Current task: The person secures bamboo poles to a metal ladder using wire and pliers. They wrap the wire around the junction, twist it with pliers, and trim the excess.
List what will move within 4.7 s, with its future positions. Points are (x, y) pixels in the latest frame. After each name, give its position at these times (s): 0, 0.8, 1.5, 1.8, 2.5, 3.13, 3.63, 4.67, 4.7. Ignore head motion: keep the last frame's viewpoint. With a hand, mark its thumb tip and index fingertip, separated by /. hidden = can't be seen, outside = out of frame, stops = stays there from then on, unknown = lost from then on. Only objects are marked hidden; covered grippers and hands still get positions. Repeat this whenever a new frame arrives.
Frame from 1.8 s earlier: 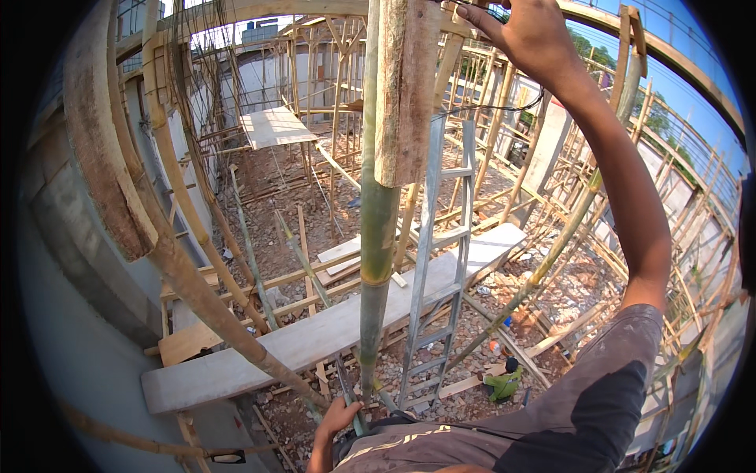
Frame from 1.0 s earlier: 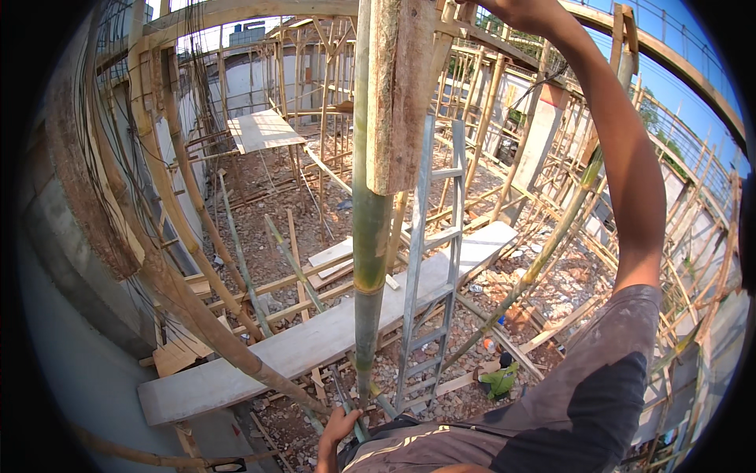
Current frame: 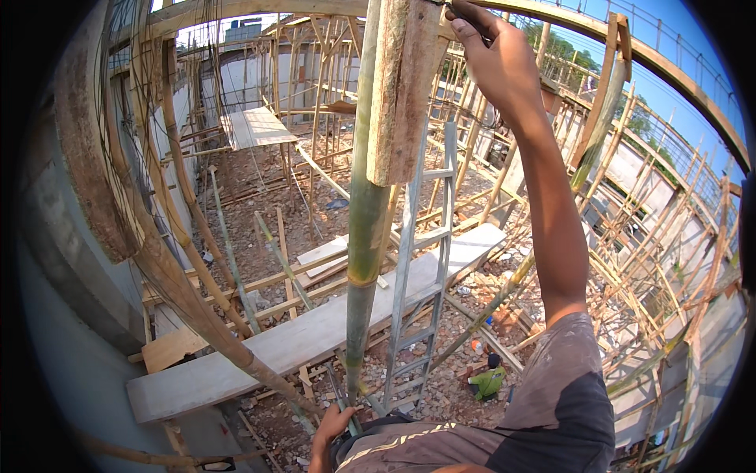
green-handled pliers: (344, 408) (338, 416) (331, 408) (325, 405) (324, 413) (363, 392) (362, 386) outside outside
twisted black tie wire: (449, 9) (452, 81) (424, 112) (431, 118) (424, 131) (444, 78) stops
long black tie wire: hidden hidden hidden hidden hidden (381, 380) (409, 382) hidden hidden
left hand: (353, 409)/(351, 413) (346, 416)/(345, 419) (343, 416)/(342, 420) (339, 410)/(339, 416) (336, 415)/(335, 418) (366, 410)/(365, 401) (371, 394)/(374, 389) outside outside
right hand: (467, 19)/(461, 3) (452, 110)/(435, 95) (420, 129)/(394, 143) (429, 145)/(402, 155) (410, 166)/(411, 167) (388, 377)/(373, 373) (451, 381)/(448, 380) (474, 383)/(475, 386) (473, 386)/(474, 389)

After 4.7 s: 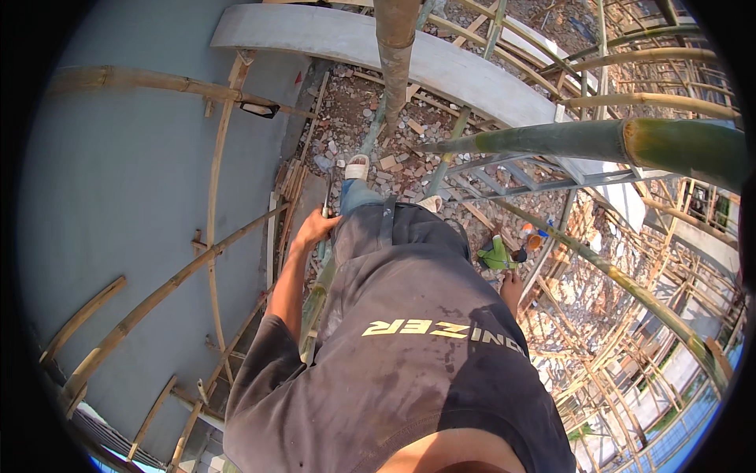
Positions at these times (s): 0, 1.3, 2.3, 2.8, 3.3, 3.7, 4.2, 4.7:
green-handled pliers: (325, 210) (356, 214) hidden hidden hidden hidden hidden hidden
left hand: (343, 217)/(330, 219) (367, 209)/(346, 192) unknown
right hand: (508, 272)/(504, 273) (523, 282)/(524, 279) unknown

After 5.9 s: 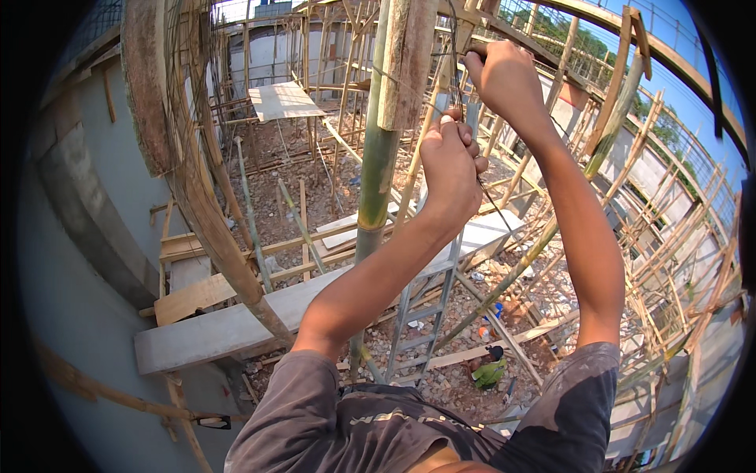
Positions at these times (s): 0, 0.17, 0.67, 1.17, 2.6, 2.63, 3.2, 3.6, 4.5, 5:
long black tie wire: (416, 92) (412, 88) (425, 89) (425, 90) (407, 78) (408, 80) (401, 78) (425, 79) (419, 81) (428, 82)
left hand: (443, 113)/(456, 110) (453, 112)/(465, 108) (475, 116)/(475, 111) (476, 108)/(475, 104) (392, 81)/(383, 99) (390, 82)/(382, 100) (384, 96)/(387, 114) (445, 113)/(460, 128) (433, 93)/(454, 83) (414, 85)/(433, 91)
right hand: (473, 53)/(486, 65) (464, 55)/(475, 68) (444, 113)/(448, 111) (429, 110)/(448, 110) (438, 83)/(446, 82) (439, 82)/(447, 82) (438, 55)/(450, 59) (435, 55)/(460, 66) (474, 198)/(472, 140) (491, 274)/(487, 215)

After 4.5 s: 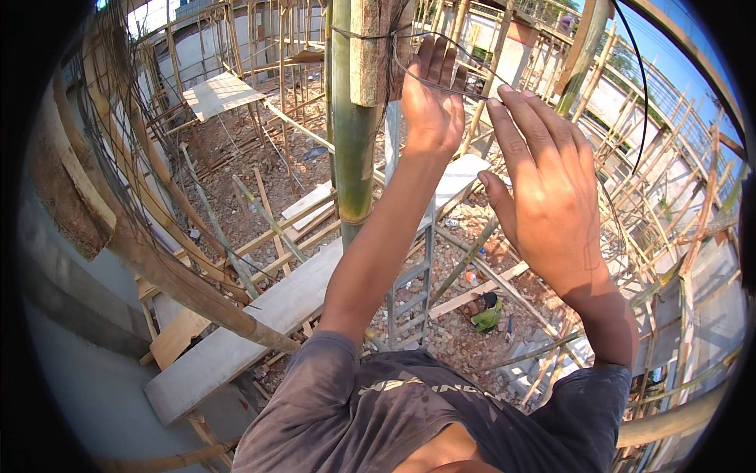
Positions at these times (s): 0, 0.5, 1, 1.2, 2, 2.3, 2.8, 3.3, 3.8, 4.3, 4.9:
long black tie wire: (399, 38) (411, 38) (392, 39) (392, 37) (394, 50) (397, 48) (395, 47) (393, 61) (384, 43) (407, 90) (469, 173)
left hand: (411, 51)/(433, 37) (394, 43)/(416, 48) (381, 68)/(406, 69) (380, 76)/(399, 86) (390, 69)/(423, 53) (384, 39)/(418, 42) (392, 52)/(394, 50) (450, 148)/(456, 140) (406, 131)/(428, 139) (370, 200)/(386, 185) (328, 426)/(329, 420)
right hand: (496, 179)/(494, 112) (532, 267)/(524, 205) (426, 36)/(431, 51) (437, 16)/(452, 29) (460, 148)/(432, 91) (490, 170)/(462, 116) (499, 138)/(477, 112) (477, 132)/(463, 111) (451, 104)/(452, 91) (476, 199)/(468, 146) (514, 264)/(519, 252)

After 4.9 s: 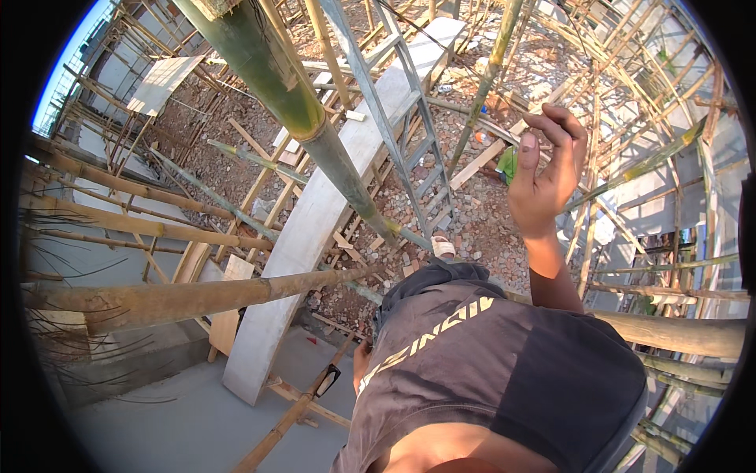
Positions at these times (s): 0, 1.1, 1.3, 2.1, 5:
green-handled pliers: hidden hidden (349, 345) (426, 182) (462, 179)
left hand: (382, 347)/(381, 339) (361, 336)/(354, 331) (349, 346)/(346, 345) (418, 242)/(399, 225) unknown
right hand: (523, 133)/(526, 117) (397, 220)/(393, 211) (381, 243)/(377, 236) (430, 177)/(421, 159) (461, 166)/(463, 150)

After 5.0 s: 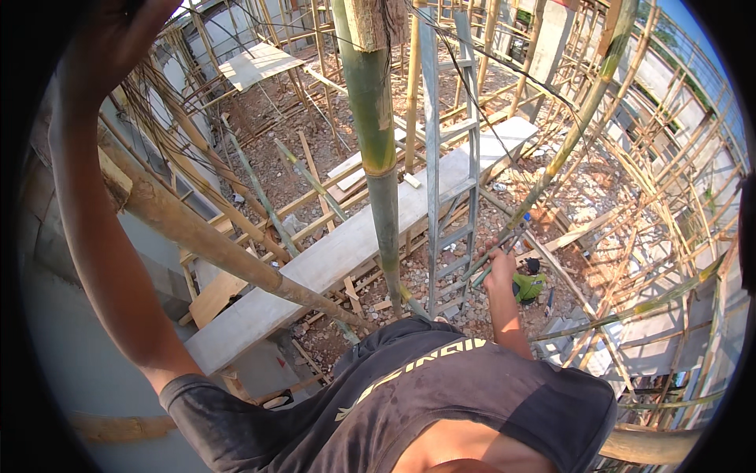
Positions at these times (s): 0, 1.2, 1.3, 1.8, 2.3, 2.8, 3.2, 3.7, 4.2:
green-handled pliers: (487, 267) (540, 203) (547, 188) (515, 63) (482, 35) (475, 37) (482, 43) (497, 38) (487, 37)
long black tie wire: (431, 26) (431, 26) (431, 26) (431, 26) (431, 26) (431, 26) outside outside outside
left hand: outside/(149, 17) (405, 276)/(394, 270) (418, 269)/(408, 264) (426, 228)/(422, 228) (441, 151)/(438, 141) (469, 92)/(466, 65) (504, 103)/(486, 62) (521, 78)/(497, 68) (458, 8)/outside
right hand: (490, 256)/(497, 242) (529, 200)/(548, 182) (541, 190)/(551, 166) (548, 92)/(529, 62) (521, 63)/(472, 37) (508, 61)/(472, 29) (514, 71)/(460, 50) (516, 74)/(486, 27) (550, 106)/(520, 61)

